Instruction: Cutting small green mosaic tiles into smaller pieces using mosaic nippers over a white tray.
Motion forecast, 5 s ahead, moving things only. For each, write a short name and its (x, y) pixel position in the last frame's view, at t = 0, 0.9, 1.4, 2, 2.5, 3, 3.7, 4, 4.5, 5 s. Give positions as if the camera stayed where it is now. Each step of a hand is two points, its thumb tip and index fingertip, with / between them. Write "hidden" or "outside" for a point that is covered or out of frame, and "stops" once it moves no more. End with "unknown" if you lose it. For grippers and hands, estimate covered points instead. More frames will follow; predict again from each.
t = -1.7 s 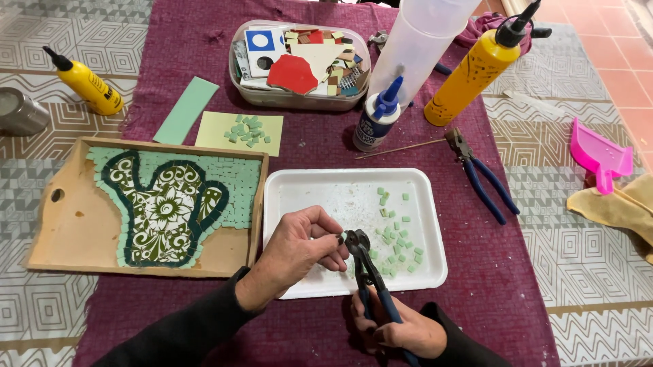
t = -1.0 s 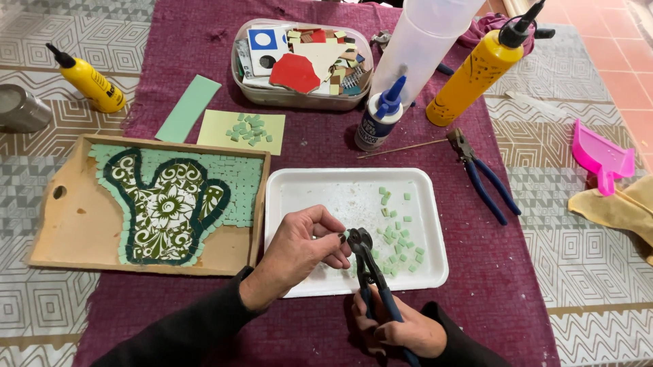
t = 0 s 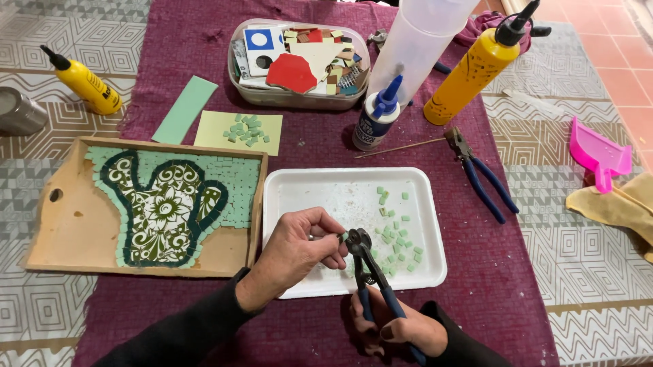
blue-handled wheeled mosaic nippers: (374, 282) (375, 283) (381, 271) (389, 269) (449, 261) (483, 245) (427, 248) (389, 270) (381, 274) (380, 272)
small green mosaic tile: (345, 236) (346, 239) (346, 233) (345, 222) hidden hidden hidden hidden hidden hidden
small green mosaic tile: (391, 213) (391, 213) (391, 213) (391, 213) (391, 213) (386, 210) (380, 207) (347, 218) (340, 224) (336, 219)
left hand: (338, 244)/(344, 238) (338, 246)/(345, 240) (339, 243)/(355, 224) (337, 231)/(348, 219) (252, 122)/(260, 122) (374, 207)/(368, 207) (370, 202)/(376, 205) (338, 219)/(346, 217) (333, 229)/(342, 219) (330, 228)/(341, 209)
right hand: (392, 334)/(361, 315) (393, 340)/(362, 316) (395, 317)/(368, 302) (400, 313)/(375, 297) (444, 315)/(417, 278) (455, 290)/(438, 259) (427, 304)/(403, 273) (406, 320)/(379, 302) (400, 329)/(370, 306) (398, 327)/(368, 303)

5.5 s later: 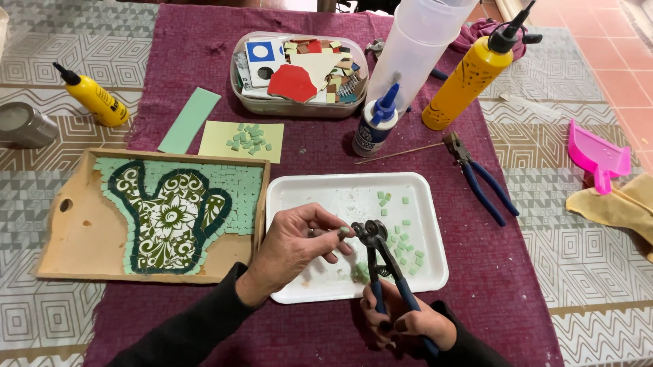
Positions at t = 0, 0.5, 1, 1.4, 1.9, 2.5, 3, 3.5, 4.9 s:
blue-handled wheeled mosaic nippers: (386, 274) (383, 276) (382, 282) (380, 282) (378, 282) stops
left hand: (342, 239)/(346, 231) (338, 238)/(342, 211) (330, 231)/(339, 220) (335, 240)/(344, 231) (338, 244)/(344, 234) (335, 238)/(339, 230) (333, 238)/(338, 229) (335, 237)/(337, 228) (339, 241)/(341, 235)
right hand: (405, 330)/(375, 305) (405, 333)/(374, 306) (406, 337)/(370, 311) (398, 334)/(370, 314) (397, 333)/(359, 307) (389, 323)/(350, 301) (388, 320)/(352, 303) (389, 324)/(353, 303) (391, 329)/(361, 313)

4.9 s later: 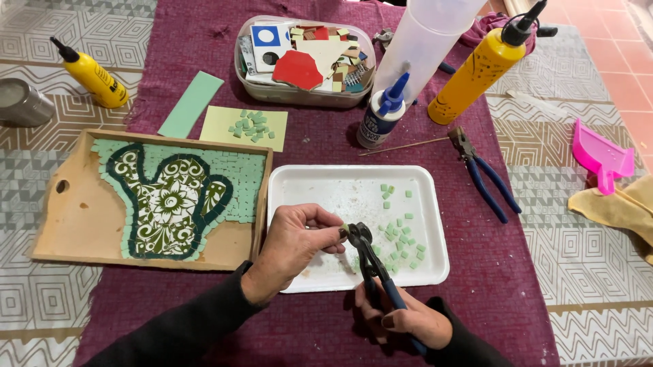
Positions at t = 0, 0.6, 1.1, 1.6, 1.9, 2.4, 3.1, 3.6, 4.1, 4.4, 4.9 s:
blue-handled wheeled mosaic nippers: (377, 276) (377, 275) (377, 274) (376, 274) (376, 275) (376, 275) (377, 275) (395, 258) (391, 262) (386, 266) (378, 276)
left hand: (342, 235)/(345, 229) (345, 236)/(346, 231) (340, 233)/(342, 225) (342, 230)/(342, 224) (342, 230)/(343, 222) (343, 230)/(342, 222) (344, 236)/(345, 227) (339, 229)/(347, 218) (343, 231)/(346, 212) (347, 238)/(351, 228) (345, 239)/(344, 228)
right hand: (393, 325)/(362, 308) (380, 320)/(375, 306) (394, 319)/(354, 298) (391, 322)/(356, 301) (394, 325)/(353, 298) (394, 325)/(358, 301) (380, 321)/(375, 317) (405, 304)/(381, 286) (404, 313)/(380, 291) (400, 318)/(371, 293) (395, 329)/(370, 312)

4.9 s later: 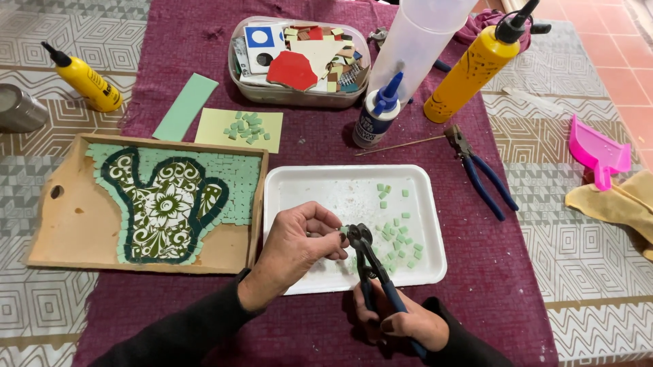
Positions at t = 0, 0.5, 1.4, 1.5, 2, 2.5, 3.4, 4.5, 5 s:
left hand: (339, 240)/(339, 230) (344, 246)/(339, 237) (340, 238)/(340, 229) (340, 238)/(341, 228) (336, 237)/(343, 210) (334, 235)/(340, 226) (340, 246)/(342, 237) stops
right hand: (391, 330)/(366, 313) (390, 327)/(362, 309) (378, 320)/(369, 307) (382, 319)/(369, 307) (392, 319)/(363, 302) (391, 321)/(366, 301) (390, 333)/(362, 312) (395, 320)/(366, 300) (396, 329)/(362, 305)

